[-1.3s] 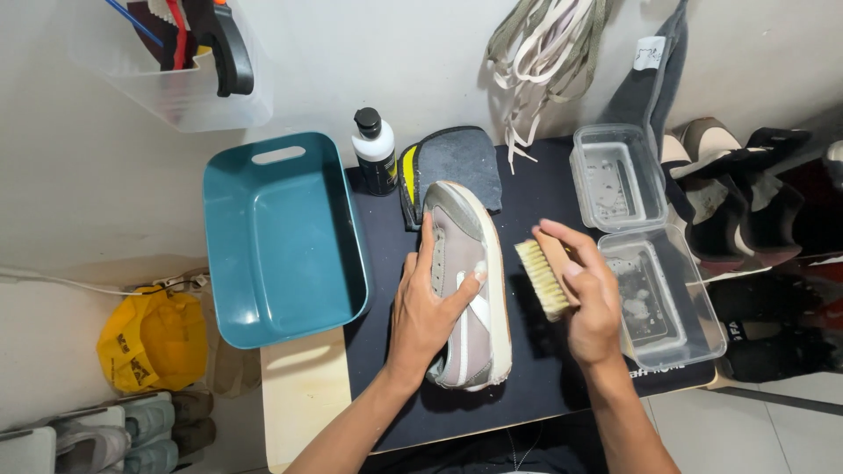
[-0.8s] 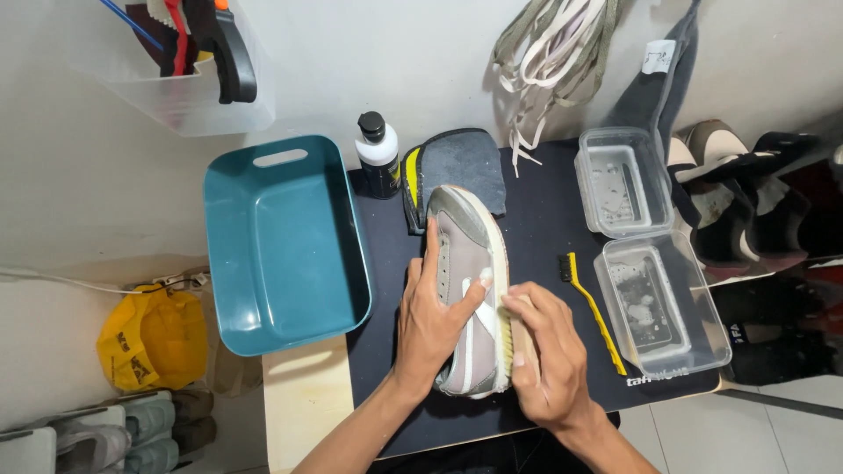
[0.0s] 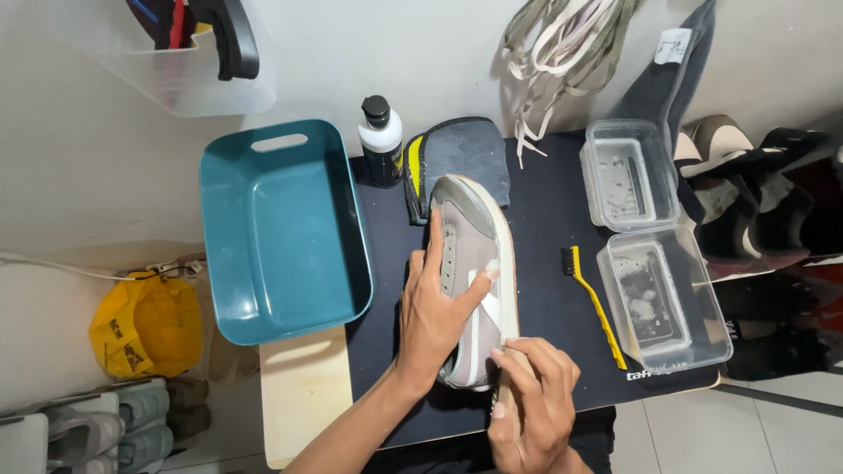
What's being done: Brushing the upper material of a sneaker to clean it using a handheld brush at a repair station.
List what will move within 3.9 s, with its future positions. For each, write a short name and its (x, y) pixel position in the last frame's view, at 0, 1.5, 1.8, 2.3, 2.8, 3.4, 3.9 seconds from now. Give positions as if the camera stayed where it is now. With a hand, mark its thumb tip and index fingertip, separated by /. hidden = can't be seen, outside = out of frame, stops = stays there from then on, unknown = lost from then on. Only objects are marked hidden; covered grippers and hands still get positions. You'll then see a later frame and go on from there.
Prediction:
wooden scrub brush: (507, 399) (509, 321) (487, 190) (468, 180) (455, 157) (489, 186) (502, 208)
right hand: (505, 401)/(498, 355) (504, 323)/(495, 281) (485, 201)/(463, 161) (463, 189)/(439, 166) (438, 144)/(427, 148) (486, 183)/(462, 166) (507, 217)/(478, 180)

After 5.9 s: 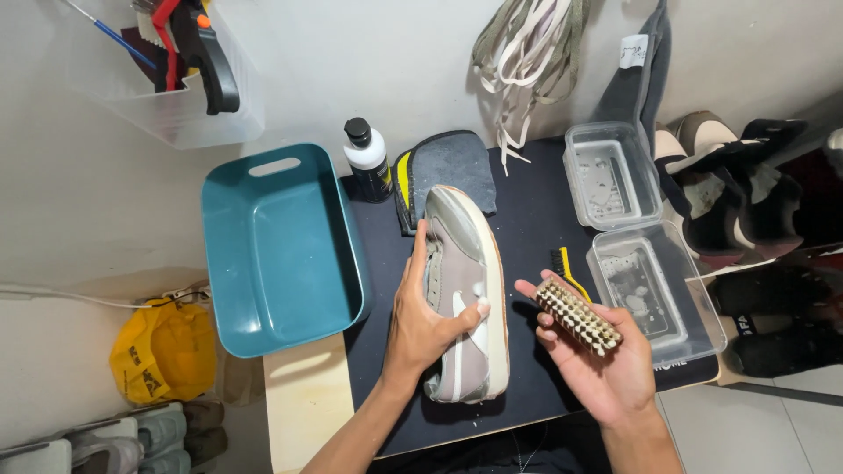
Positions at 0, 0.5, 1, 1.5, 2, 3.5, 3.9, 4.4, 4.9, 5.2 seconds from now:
grey sneaker with white stripe: (465, 292) (475, 292) (472, 291) (465, 299) (467, 308) (451, 309) (448, 313) (448, 325) (447, 339) (449, 339)
wooden scrub brush: (577, 316) (578, 316) (561, 304) (545, 306) (558, 295) (440, 407) (471, 333) (508, 285) (528, 278) (497, 356)
left hand: (483, 304)/(418, 220) (490, 324)/(426, 223) (486, 314)/(418, 222) (482, 297)/(432, 222) (492, 318)/(448, 230) (461, 314)/(464, 231) (458, 316)/(467, 232) (460, 334)/(473, 249) (460, 352)/(472, 265) (460, 358)/(472, 266)
right hand: (594, 305)/(544, 276) (594, 305)/(554, 276) (582, 311)/(568, 268) (565, 317)/(555, 266) (593, 287)/(579, 268) (422, 451)/(427, 453) (450, 371)/(452, 354) (483, 298)/(484, 289) (506, 280)/(507, 272) (455, 411)/(458, 412)

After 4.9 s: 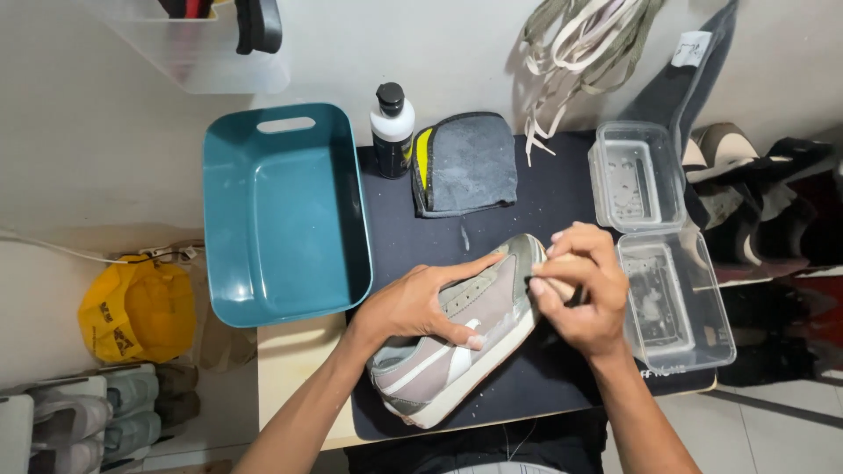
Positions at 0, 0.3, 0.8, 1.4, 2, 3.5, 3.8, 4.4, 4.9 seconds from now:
grey sneaker with white stripe: (464, 334) (467, 335) (467, 338) (468, 332) (467, 339) stops
wooden scrub brush: (558, 279) (519, 357) (553, 248) (574, 246) (562, 273) (574, 246) (560, 330) (570, 310) (588, 266)
left hand: (479, 350)/(494, 259) (480, 356)/(493, 260) (480, 356)/(493, 260) (481, 358)/(495, 261) (486, 348)/(506, 255) (497, 362)/(507, 257) (491, 349)/(509, 254) stops
right hand: (535, 279)/(537, 271) (471, 410)/(474, 412) (544, 221)/(546, 232) (593, 253)/(598, 266) (538, 323)/(554, 336) (562, 249)/(563, 270) (536, 385)/(540, 389) (542, 366)/(539, 365) (562, 292)/(561, 303)

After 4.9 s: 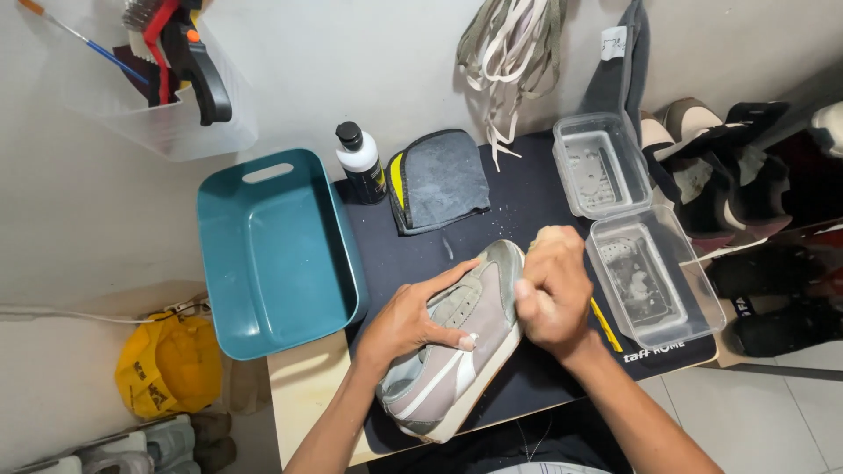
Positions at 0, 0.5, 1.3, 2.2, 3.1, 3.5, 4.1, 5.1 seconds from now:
grey sneaker with white stripe: (457, 342) (466, 339) (469, 326) (472, 329) (474, 325) (474, 327) (473, 326) (473, 338)
wooden scrub brush: (545, 255) (507, 370) (524, 346) (529, 337) (493, 408) (550, 281) (533, 314) (546, 283)
left hand: (473, 346)/(478, 258) (477, 343)/(474, 259) (486, 322)/(464, 251) (484, 324)/(466, 255) (487, 320)/(465, 252) (489, 327)/(467, 254) (488, 319)/(473, 255) (502, 453)/(391, 369)
right hand: (523, 282)/(529, 293) (475, 404)/(481, 402) (485, 388)/(492, 386) (495, 377)/(502, 380) (450, 461)/(465, 464) (507, 322)/(518, 328) (487, 356)/(499, 357) (517, 302)/(526, 317)

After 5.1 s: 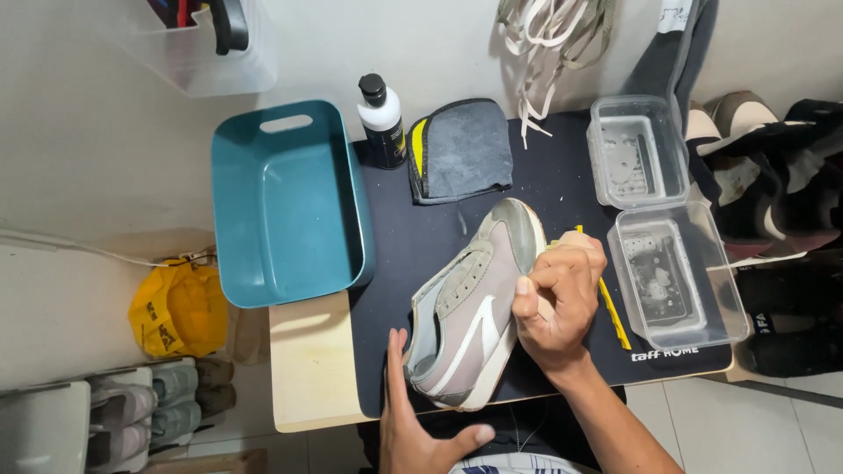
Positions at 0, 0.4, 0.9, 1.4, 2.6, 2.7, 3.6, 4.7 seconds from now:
grey sneaker with white stripe: (474, 308) (449, 325) (437, 336) stops
wooden scrub brush: (558, 261) (566, 302) (513, 357) (537, 345) (508, 348) (494, 361) (562, 275) (557, 283)
left hand: (489, 426)/(387, 331) (412, 375)/(353, 309) (381, 373)/(346, 315) (383, 377)/(347, 315) (382, 378)/(343, 331) stops
right hand: (525, 277)/(532, 294) (570, 315)/(568, 332) (472, 403)/(484, 408) (504, 388)/(520, 393) (448, 391)/(465, 396) (441, 399)/(456, 409) (547, 290)/(553, 310) (563, 279)/(562, 301)

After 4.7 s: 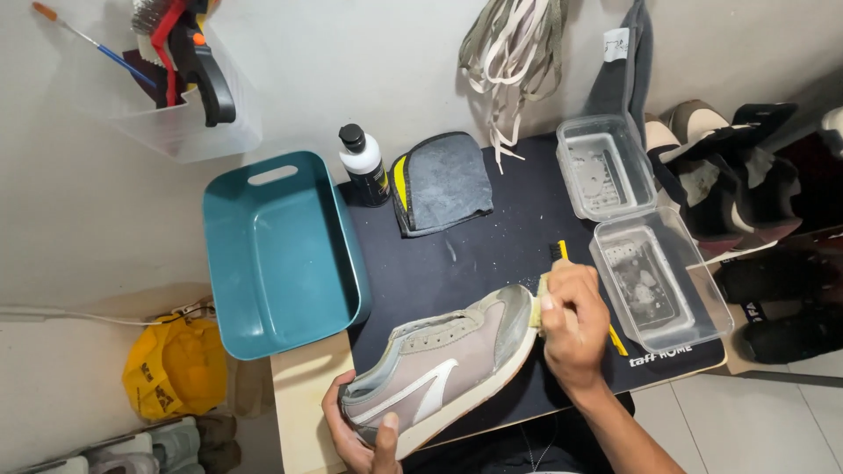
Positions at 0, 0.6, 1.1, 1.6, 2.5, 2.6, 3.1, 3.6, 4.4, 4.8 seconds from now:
grey sneaker with white stripe: (439, 369) (433, 367) (436, 369) (435, 372) (473, 341) (471, 338) (464, 334) (492, 337) (471, 334) (457, 343)
wooden scrub brush: (545, 300) (527, 336) (538, 289) (514, 360) (636, 288) (638, 285) (605, 286) (593, 296) (592, 316) (586, 326)
left hand: (391, 416)/(352, 375) (386, 418)/(349, 377) (387, 419)/(353, 374) (385, 420)/(347, 379) (389, 390)/(420, 378) (392, 394)/(421, 374) (411, 409)/(428, 375) (442, 408)/(459, 353) (401, 390)/(460, 373) (378, 391)/(410, 366)
right hand: (550, 296)/(553, 317) (487, 377)/(503, 389) (538, 268)/(546, 291) (467, 405)/(488, 417) (711, 253)/(643, 252) (704, 248)/(637, 248) (663, 251)/(597, 263) (666, 277)/(579, 284) (664, 294)/(581, 301) (655, 299)/(556, 275)

